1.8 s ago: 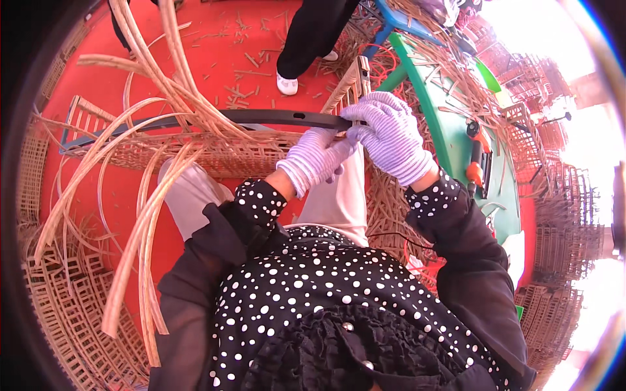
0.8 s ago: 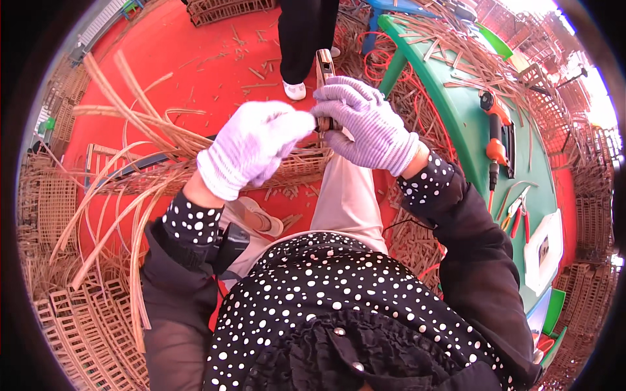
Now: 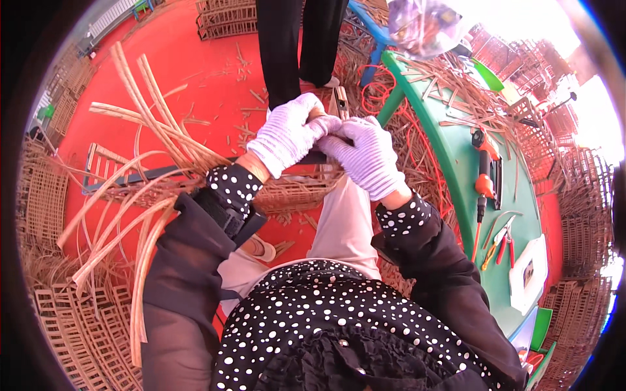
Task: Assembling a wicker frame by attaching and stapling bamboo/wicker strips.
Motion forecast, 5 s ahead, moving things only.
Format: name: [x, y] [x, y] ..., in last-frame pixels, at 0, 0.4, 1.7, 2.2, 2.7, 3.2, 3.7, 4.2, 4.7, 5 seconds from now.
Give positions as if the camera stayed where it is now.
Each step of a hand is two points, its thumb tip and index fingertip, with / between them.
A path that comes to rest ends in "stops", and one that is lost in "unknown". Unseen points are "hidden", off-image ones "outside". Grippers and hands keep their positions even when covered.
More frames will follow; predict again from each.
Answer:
woven wicker frame with black metal rim: [256, 191] [197, 183] [218, 191] [216, 206] [298, 188] [237, 204] [214, 212] [213, 208] [220, 162] [227, 126]
long tan wicker strip: [316, 114] [327, 135] [343, 208] [333, 201] [316, 200] [335, 191] [320, 181] [428, 169] [374, 97] [383, 34]
blue and orange snack packet: hidden hidden [417, 122] [569, 142] [516, 241] [511, 258] [504, 275] stops
left hand: [332, 122]/[317, 119] [341, 179]/[339, 156] [349, 228]/[331, 206] [339, 215]/[320, 194] [336, 211]/[313, 192] [351, 205]/[330, 191] [325, 190]/[309, 135] [320, 194]/[322, 169] [331, 144]/[337, 121] [341, 111]/[340, 100]
right hand: [321, 149]/[332, 136] [336, 150]/[341, 143] [404, 116]/[412, 110] [574, 164]/[564, 155] [515, 245]/[511, 244] [513, 242]/[523, 241] [337, 197]/[339, 179] [405, 190]/[369, 205] [389, 136]/[380, 175] [391, 76]/[386, 90]

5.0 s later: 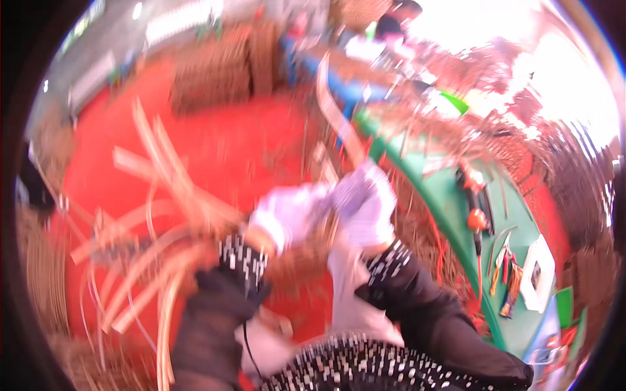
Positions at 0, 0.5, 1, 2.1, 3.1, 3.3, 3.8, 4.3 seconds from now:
woven wicker frame with black metal rim: [220, 249] [226, 232] [219, 270] [226, 275] [225, 292] [228, 295] [233, 297] [251, 296]
long tan wicker strip: [342, 127] [277, 179] [344, 196] [293, 319] [336, 176] [271, 157] [265, 170] [323, 255]
left hand: [321, 212]/[317, 199] [295, 208]/[289, 201] [319, 232]/[294, 212] [312, 236]/[307, 220] [304, 256]/[312, 239] [312, 263]/[309, 239] [322, 269]/[314, 244] [313, 271]/[322, 258]
right hand: [359, 169]/[358, 187] [290, 214]/[281, 209] [362, 224]/[362, 255] [318, 315]/[317, 305] [324, 220]/[330, 229] [275, 166]/[281, 193] [255, 184]/[258, 201] [322, 264]/[317, 244]

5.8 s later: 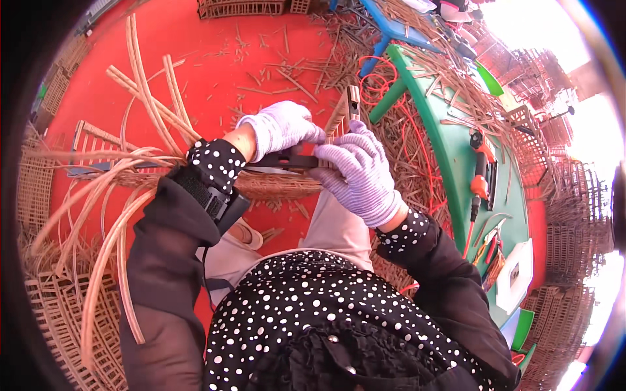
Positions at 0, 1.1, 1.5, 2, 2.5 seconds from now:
woven wicker frame with black metal rim: [240, 181] [242, 159] [219, 147] [211, 145] [217, 162]
long tan wicker strip: [326, 161] [310, 125] [304, 112] [300, 96] [335, 67]
orange and black staple gun: [482, 168] [482, 168] [484, 166] [489, 155] [487, 177]
left hand: [321, 138]/[307, 137] [321, 168]/[317, 163] [309, 176]/[295, 182] [321, 174]/[312, 179] [337, 166]/[329, 171]
right hand: [318, 177]/[322, 145] [331, 178]/[335, 160] [467, 165]/[486, 160] [481, 161]/[489, 154] [486, 227]/[482, 200]

